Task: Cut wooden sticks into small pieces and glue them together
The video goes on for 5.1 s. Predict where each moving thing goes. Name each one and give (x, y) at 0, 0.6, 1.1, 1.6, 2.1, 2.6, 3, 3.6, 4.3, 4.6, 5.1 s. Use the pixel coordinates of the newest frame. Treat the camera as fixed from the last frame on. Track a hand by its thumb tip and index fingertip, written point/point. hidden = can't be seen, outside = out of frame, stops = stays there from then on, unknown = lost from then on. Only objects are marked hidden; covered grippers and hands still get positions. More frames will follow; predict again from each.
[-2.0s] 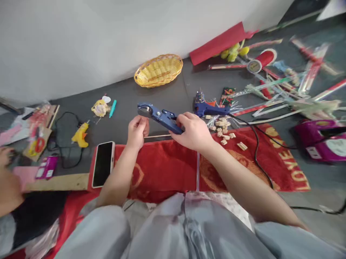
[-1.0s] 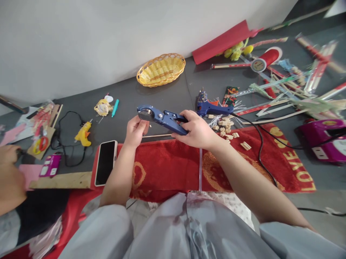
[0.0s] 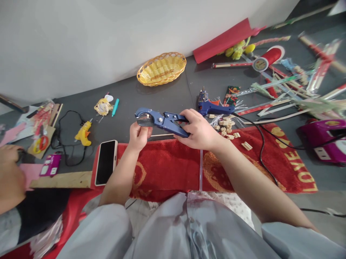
left hand: (147, 122)/(147, 134) (149, 119)/(152, 113) stops

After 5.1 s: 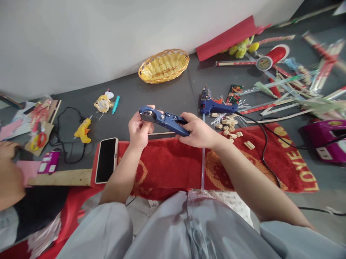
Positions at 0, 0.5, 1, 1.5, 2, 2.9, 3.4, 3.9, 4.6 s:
left hand: (151, 117)/(153, 109) (150, 114)/(151, 106) (152, 114)/(151, 104) (149, 119)/(154, 108) (151, 124)/(156, 113) (153, 114)/(153, 121) (151, 114)/(154, 115) (152, 113)/(156, 119) (152, 113)/(157, 119)
right hand: (178, 136)/(181, 139) (173, 135)/(177, 138) (173, 134)/(176, 137) (181, 137)/(187, 141) (183, 139)/(189, 142) (179, 132)/(181, 135) stops

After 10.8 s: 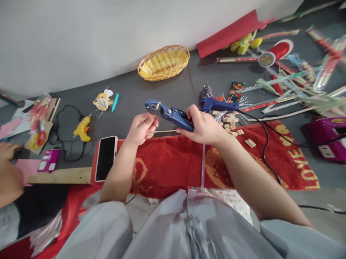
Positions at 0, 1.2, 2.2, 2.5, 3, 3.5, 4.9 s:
short wooden stick: (155, 116) (155, 115) (155, 106) stops
left hand: (155, 115)/(155, 126) (156, 115)/(153, 126) (156, 112)/(156, 119) (155, 111)/(157, 119) (156, 113)/(158, 116) (157, 114)/(160, 114) (156, 113)/(160, 117)

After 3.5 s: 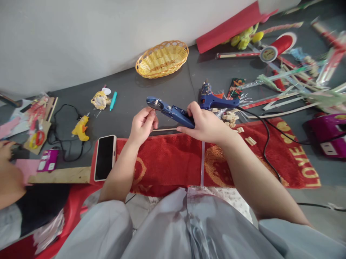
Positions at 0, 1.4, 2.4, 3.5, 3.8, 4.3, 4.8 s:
left hand: (155, 112)/(159, 112) (154, 111)/(159, 116) (153, 109)/(157, 118) (155, 116)/(157, 125) (157, 116)/(159, 125) (156, 112)/(162, 121) (155, 113)/(162, 120)
right hand: (178, 129)/(189, 117) (176, 128)/(184, 120) (175, 130)/(183, 120) (178, 133)/(185, 118) stops

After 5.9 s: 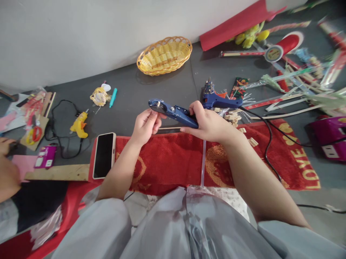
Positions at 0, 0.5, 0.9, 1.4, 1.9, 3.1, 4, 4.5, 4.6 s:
left hand: (156, 110)/(163, 119) (154, 110)/(161, 120) (156, 109)/(159, 120) (153, 109)/(155, 120) (154, 111)/(152, 123) (156, 112)/(160, 122) stops
right hand: (180, 131)/(188, 117) (179, 129)/(186, 119) (180, 128)/(184, 118) (176, 130)/(182, 121) (177, 131)/(187, 117) (181, 133)/(187, 117) (183, 130)/(190, 117) (182, 129)/(187, 119) (183, 129)/(186, 120)

